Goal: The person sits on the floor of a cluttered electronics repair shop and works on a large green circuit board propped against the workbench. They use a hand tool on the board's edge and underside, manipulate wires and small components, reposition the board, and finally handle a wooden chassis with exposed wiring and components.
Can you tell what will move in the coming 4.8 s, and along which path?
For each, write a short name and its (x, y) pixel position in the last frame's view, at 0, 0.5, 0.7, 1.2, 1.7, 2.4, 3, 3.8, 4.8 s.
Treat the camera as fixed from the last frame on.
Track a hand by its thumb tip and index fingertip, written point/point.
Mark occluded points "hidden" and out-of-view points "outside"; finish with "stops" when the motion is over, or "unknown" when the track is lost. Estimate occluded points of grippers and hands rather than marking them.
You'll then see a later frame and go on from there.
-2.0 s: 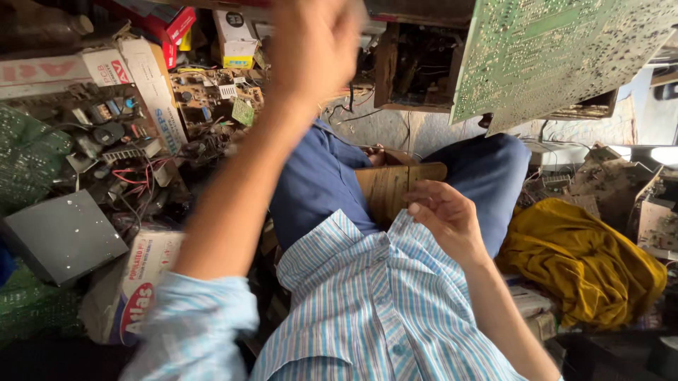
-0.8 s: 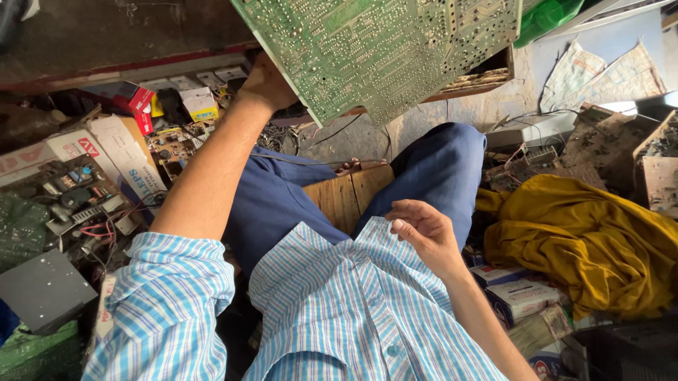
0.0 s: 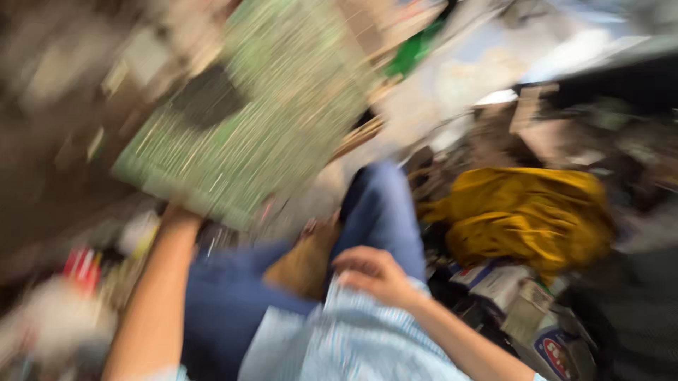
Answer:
metal tweezers: hidden hidden hidden (193, 215) (212, 221) (232, 227) (244, 214) (321, 222) (373, 161)
left hand: (236, 177)/(232, 157) (205, 184)/(196, 175) (193, 182)/(181, 177) (179, 220)/(173, 232) (196, 255)/(203, 254) (188, 240)/(187, 233) (227, 209)/(227, 211) (206, 189)/(203, 188) (235, 222)/(225, 247)
right hand: (344, 280)/(338, 266) (337, 273)/(330, 261) (335, 272)/(330, 260) (343, 269)/(337, 257) (234, 249)/(231, 241) (244, 214)/(242, 220) (244, 217)/(250, 207) (332, 210)/(331, 200) (374, 162)/(369, 156)

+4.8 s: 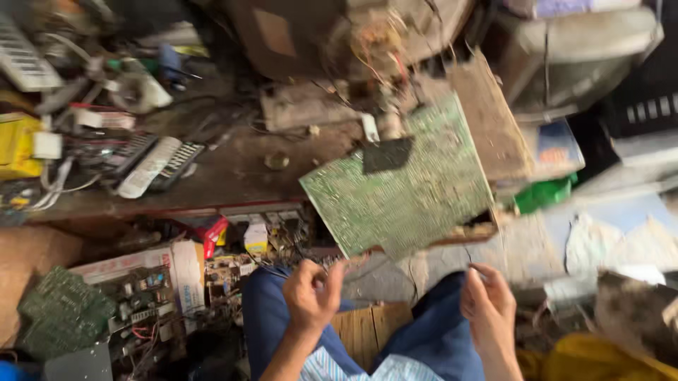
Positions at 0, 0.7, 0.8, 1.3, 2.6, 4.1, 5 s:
metal tweezers: (471, 267) hidden hidden hidden (450, 245) (449, 248) (449, 240)
left hand: (338, 255)/(321, 271) outside/(238, 378) outside/(242, 369) (253, 339)/(227, 326) (311, 259)/(304, 246) (314, 261)/(304, 243) (322, 253)/(313, 236)
right hand: (472, 268)/(469, 260) (611, 328)/(599, 290) (617, 276)/(602, 235) (595, 290)/(571, 258) (448, 249)/(453, 248) (445, 249)/(448, 250) (449, 241)/(450, 240)

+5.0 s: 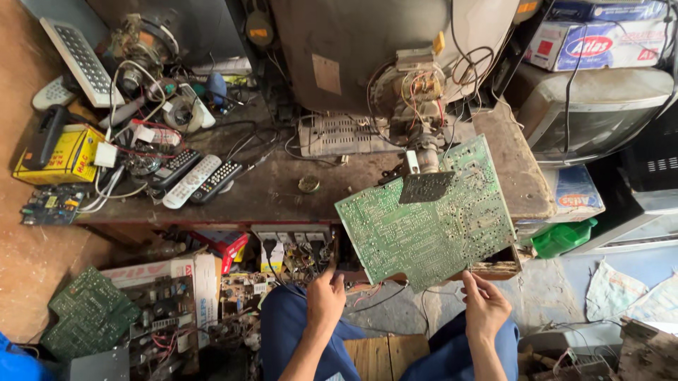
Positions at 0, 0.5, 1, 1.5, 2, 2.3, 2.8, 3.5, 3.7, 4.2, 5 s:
metal tweezers: (468, 274) (469, 274) (469, 273) (479, 281) (498, 289) (492, 291) (483, 290) (491, 287) stops
large green circuit board: (432, 217) (432, 217) (432, 217) (432, 217) (432, 217) (432, 217) (432, 217) (451, 244) (455, 247) (455, 249) (455, 239)
left hand: (342, 276)/(334, 258) (342, 276)/(334, 261) (342, 276)/(338, 269) (352, 294)/(349, 291) (408, 307)/(411, 316) (410, 303)/(413, 313) (416, 300)/(418, 311) (436, 310)/(448, 322) (437, 311)/(449, 321) (434, 312)/(446, 323) (430, 314)/(439, 331)
right hand: (468, 275)/(470, 274) (469, 275)/(470, 274) (468, 275)/(470, 273) (477, 284)/(478, 284) (498, 291)/(494, 287) (498, 296)/(487, 290) (484, 298)/(483, 294) (489, 295)/(491, 285) (487, 292)/(492, 284) (486, 287)/(493, 281) (484, 287)/(491, 282)

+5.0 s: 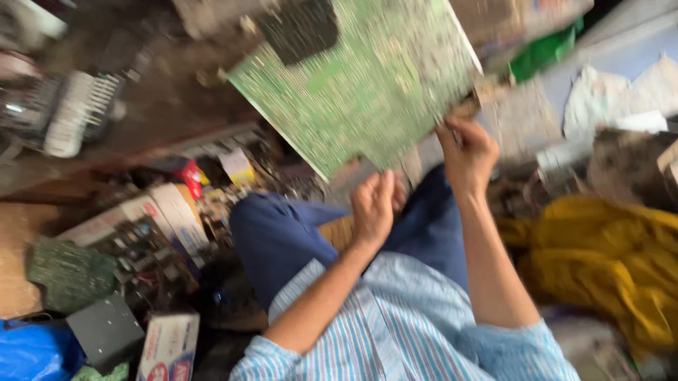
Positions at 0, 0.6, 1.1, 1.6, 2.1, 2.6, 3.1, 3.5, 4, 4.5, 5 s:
metal tweezers: (450, 129) (448, 115) (446, 114) (448, 114) (453, 117) (441, 132) (432, 136) (429, 134) (427, 134) (431, 126) (432, 124)
large green circuit board: (362, 79) (373, 63) (373, 63) (372, 64) (371, 64) (358, 90) (357, 92) (357, 92) (358, 91) (371, 65) (370, 65)
left hand: (388, 174)/(400, 187) (392, 160)/(405, 170) (393, 159)/(406, 169) (393, 159)/(406, 169) (394, 159)/(405, 173) (385, 170)/(398, 176) (384, 171)/(399, 177) (383, 171)/(398, 178) (383, 173)/(398, 179) (389, 161)/(401, 172) (389, 159)/(402, 169)
right hand: (442, 130)/(449, 122) (444, 116)/(451, 108) (443, 115)/(451, 107) (443, 115)/(452, 106) (447, 118)/(454, 111) (439, 138)/(446, 130) (431, 138)/(436, 131) (429, 138)/(433, 131) (427, 139)/(432, 131) (430, 130)/(436, 121) (431, 127)/(436, 118)

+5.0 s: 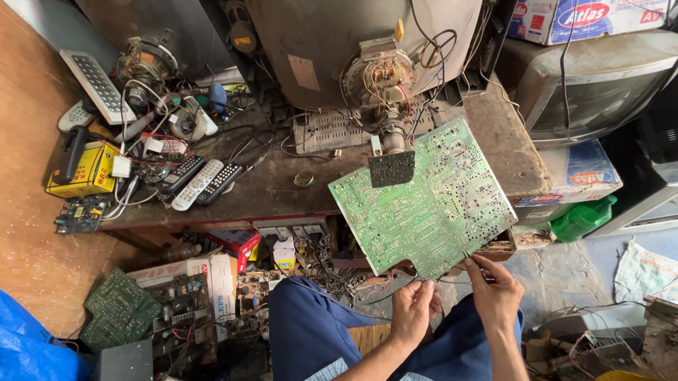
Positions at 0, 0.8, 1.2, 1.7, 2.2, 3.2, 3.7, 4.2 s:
metal tweezers: (471, 259) (471, 258) (468, 262) (471, 258) (471, 257) (472, 257) (484, 258) (478, 273)
large green circuit board: (424, 201) (424, 200) (416, 209) (422, 200) (423, 198) (424, 198) (423, 197) (408, 216)

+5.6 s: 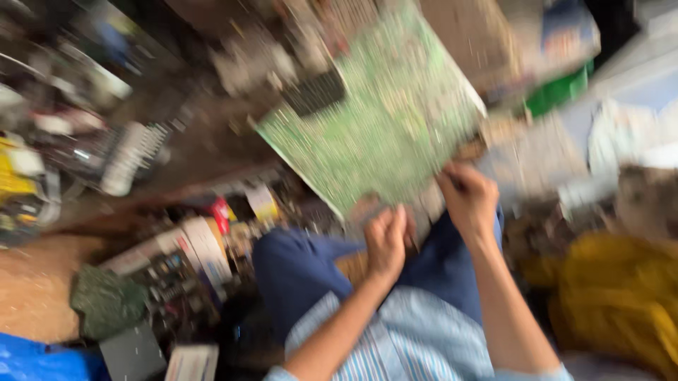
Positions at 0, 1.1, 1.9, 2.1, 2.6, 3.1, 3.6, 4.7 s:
metal tweezers: (449, 175) (447, 161) (458, 164) (453, 177) (442, 179) (438, 178) (438, 168) (440, 164)
large green circuit board: (376, 114) (384, 109) (379, 111) (370, 133) (367, 138) (367, 136) (381, 112) (383, 110)
left hand: (400, 209)/(411, 226) (407, 197)/(420, 207) (407, 202)/(415, 222) (400, 208)/(413, 216) (398, 209)/(412, 216) (399, 212)/(411, 222) (402, 200)/(414, 208) (406, 197)/(420, 204)
right hand: (441, 175)/(446, 167) (445, 164)/(449, 156) (456, 169)/(461, 159) (450, 178)/(455, 170) (438, 180)/(441, 173) (436, 181)/(439, 174) (436, 171)/(441, 164) (440, 168)/(445, 160)

